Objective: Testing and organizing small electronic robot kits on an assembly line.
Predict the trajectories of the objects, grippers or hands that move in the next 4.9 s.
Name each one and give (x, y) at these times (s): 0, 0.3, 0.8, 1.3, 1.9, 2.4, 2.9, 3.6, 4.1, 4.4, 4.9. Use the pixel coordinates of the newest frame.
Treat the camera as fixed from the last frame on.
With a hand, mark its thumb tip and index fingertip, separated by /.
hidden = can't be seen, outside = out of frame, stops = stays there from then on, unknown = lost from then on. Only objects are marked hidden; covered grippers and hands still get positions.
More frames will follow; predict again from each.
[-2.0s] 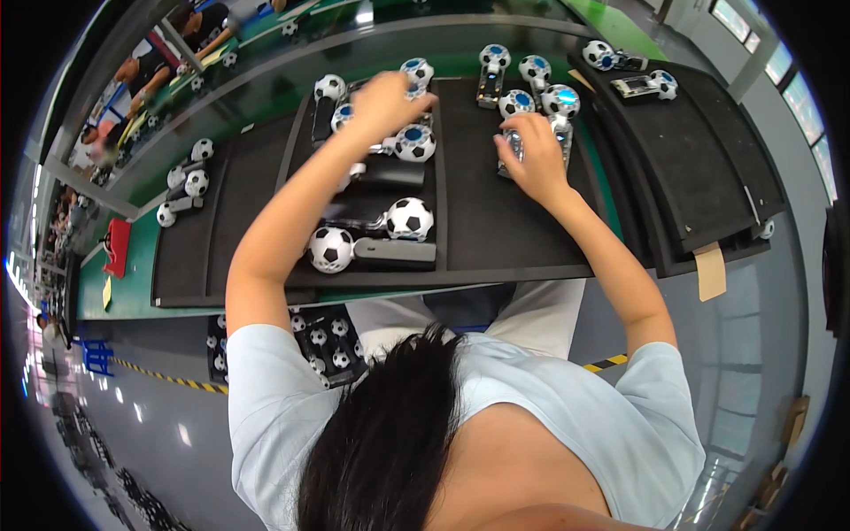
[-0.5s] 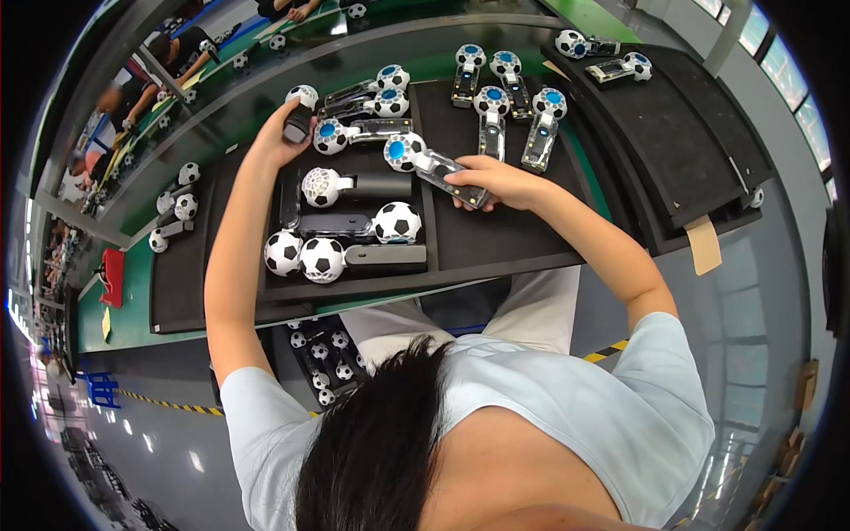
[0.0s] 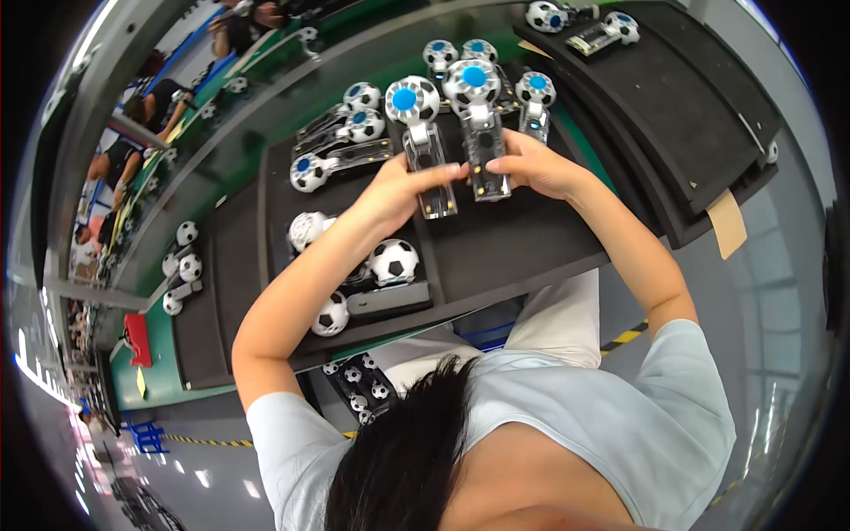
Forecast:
soccer-ball handheld fan: (422, 143) (450, 171) (441, 161) (446, 168) (435, 167) stops
soccer-ball handheld fan: (481, 129) (478, 166) (481, 161) (490, 158) stops
left hand: (451, 169)/(451, 157) (457, 208)/(459, 178) (457, 196)/(454, 162) (453, 207)/(452, 168) (450, 207)/(446, 161) (449, 205)/(448, 160) (447, 207)/(445, 158) (448, 204)/(445, 153) (449, 203)/(448, 151) (450, 205)/(451, 151) (453, 211)/(448, 149)
right hand: (487, 167)/(469, 144) (495, 207)/(468, 172) (494, 206)/(471, 164) (493, 197)/(474, 153) (494, 202)/(471, 163) unknown

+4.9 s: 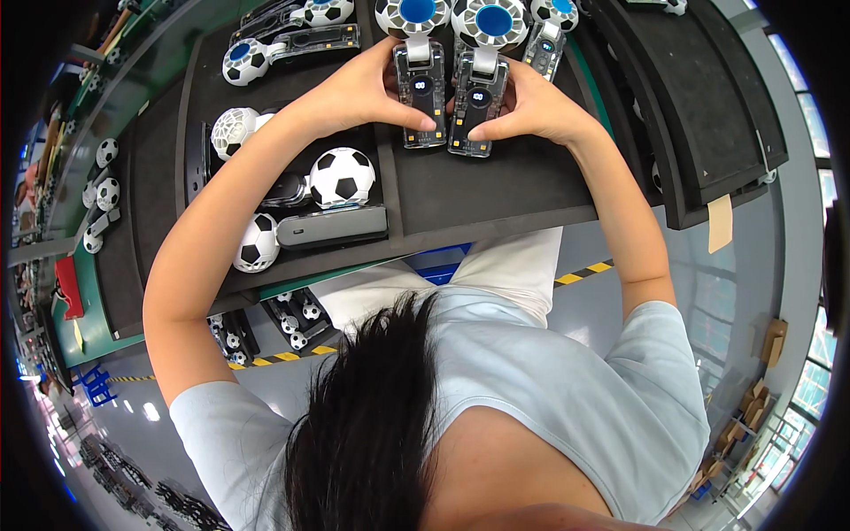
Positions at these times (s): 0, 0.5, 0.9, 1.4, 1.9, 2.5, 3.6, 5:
soccer-ball handheld fan: (418, 65) (419, 65) (417, 63) (414, 61) (415, 64) (412, 68) hidden (514, 141)
soccer-ball handheld fan: (483, 76) (481, 73) (479, 72) (473, 77) (473, 76) (473, 78) hidden (564, 129)
left hand: (429, 124)/(432, 49) (426, 123)/(425, 48) (431, 113)/(429, 43) (423, 108)/(428, 49) (424, 112)/(429, 56) (424, 113)/(428, 59) (82, 441)/(56, 408) (529, 131)/(485, 74)
right hand: (477, 129)/(459, 72) (476, 135)/(458, 74) (474, 135)/(455, 72) (468, 115)/(457, 79) (470, 121)/(452, 72) (469, 120)/(454, 74) (751, 389)/(795, 350) (572, 130)/(588, 109)

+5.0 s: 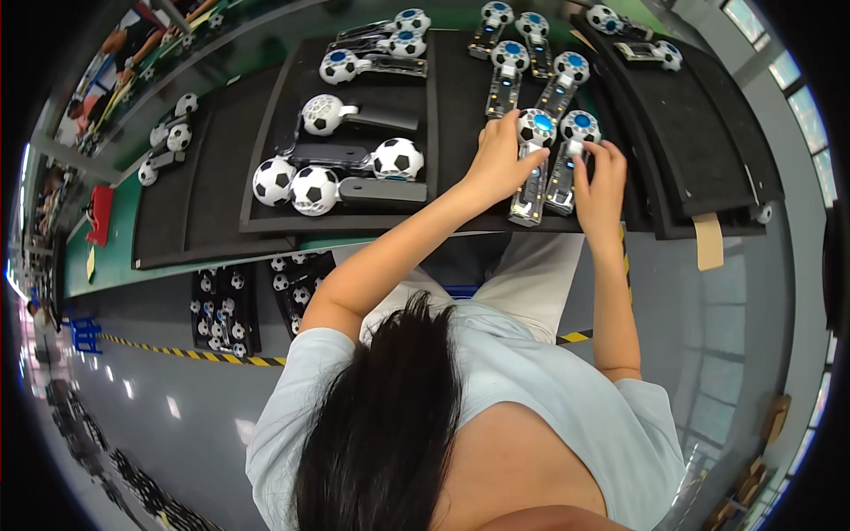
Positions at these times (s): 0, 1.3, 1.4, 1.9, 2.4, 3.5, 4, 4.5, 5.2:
soccer-ball handheld fan: (359, 117) (438, 38) (452, 40) (464, 70) (467, 89) (478, 73) (479, 68) (480, 57) (482, 58)
soccer-ball handheld fan: (282, 161) (325, 87) (332, 103) (362, 117) (380, 104) (436, 69) (430, 75) (430, 60) (429, 56)
left hand: (542, 157)/(514, 111) (329, 92)/(324, 70) (335, 122)/(330, 91) (357, 168)/(349, 115) (399, 152)/(345, 117) (437, 97)/(445, 69) (433, 107)/(440, 79) (440, 100)/(440, 60) (437, 92)/(437, 57)
right hand: (577, 159)/(590, 143) (446, 38)/(436, 52) (461, 38)/(450, 48) (483, 87)/(450, 76) (439, 95)/(440, 89) (479, 112)/(470, 76) (481, 109)/(479, 74) (481, 103)/(481, 60) (481, 99)/(475, 59)

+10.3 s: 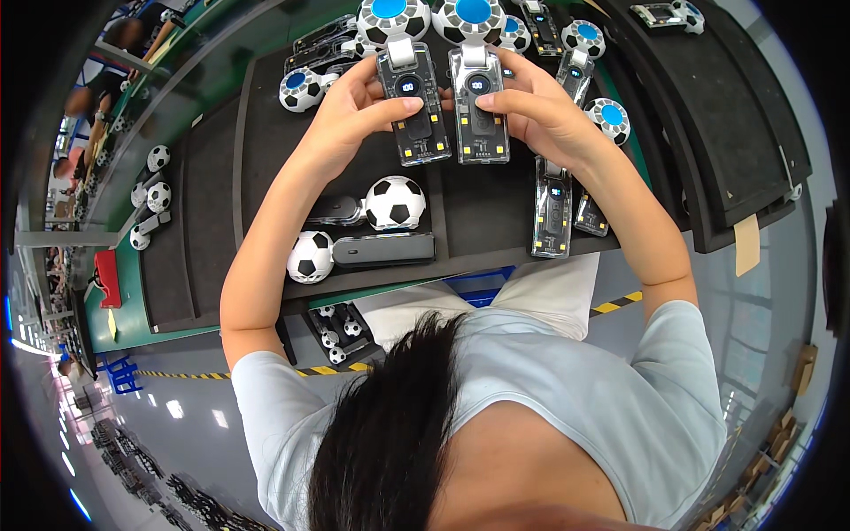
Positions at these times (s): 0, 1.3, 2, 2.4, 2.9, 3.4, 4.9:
soccer-ball handheld fan: (475, 69) (480, 69) (480, 68) (483, 66) (522, 73) (657, 308) (383, 18)
soccer-ball handheld fan: (404, 69) (415, 68) (407, 67) (415, 64) (289, 84) (287, 384) (222, 100)
left hand: (414, 104)/(413, 69) (401, 96)/(414, 55) (386, 85)/(410, 65) (380, 92)/(402, 65) (355, 62)/(376, 61) (143, 450)/(143, 419) (282, 62)/(251, 55)
right hand: (483, 101)/(463, 59) (485, 110)/(470, 43) (502, 99)/(467, 46) (498, 96)/(465, 50) (532, 56)/(496, 52) (742, 329)/(765, 287) (399, 22)/(404, 6)

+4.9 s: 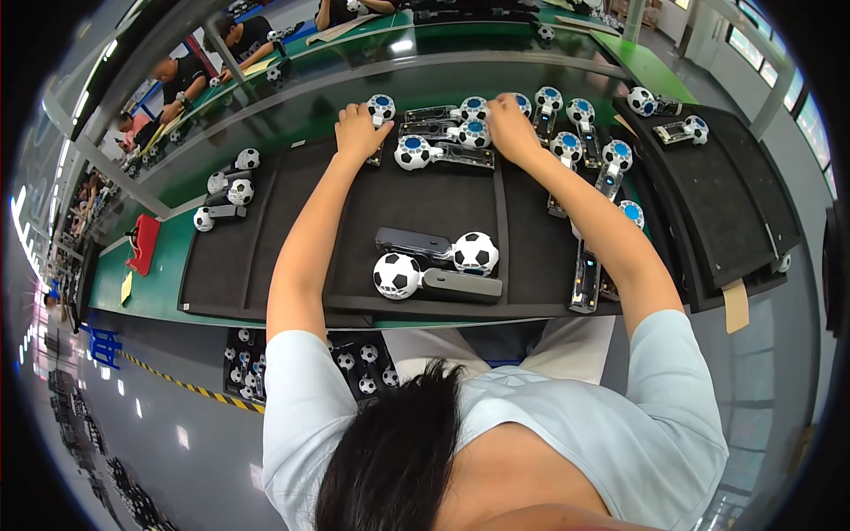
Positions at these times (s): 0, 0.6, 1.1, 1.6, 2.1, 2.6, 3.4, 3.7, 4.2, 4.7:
soccer-ball handheld fan: (515, 119) (556, 128) (556, 128) (556, 128) (556, 128) (556, 128) (556, 128) hidden hidden hidden
soccer-ball handheld fan: (376, 129) (398, 111) stops
soccer-ball handheld fan: (444, 155) (442, 174) (538, 114) (674, 46) (681, 27) (658, 33) (624, 55) (617, 63) (632, 49) (636, 43)
soccer-ball handheld fan: (446, 114) (453, 115) (439, 64) (582, 38) (629, 8) (633, 21) (581, 40) (589, 51) (595, 35) (590, 25)
left hand: (390, 123)/(366, 107) (439, 124)/(431, 108) (424, 82)/(411, 79) (486, 62)/(511, 64) (527, 69)/(515, 28) (537, 83)/(521, 33) (513, 68)/(509, 39) (509, 70)/(505, 45) (511, 76)/(503, 44) (513, 78)/(501, 37)
right hand: (491, 121)/(497, 109) (467, 191)/(464, 158) (523, 134)/(511, 145) (603, 83)/(567, 65) (602, 73)/(579, 51) (585, 81)/(572, 49) (583, 86)/(556, 53) (575, 82)/(539, 59) (572, 90)/(549, 56) (570, 93)/(552, 55)

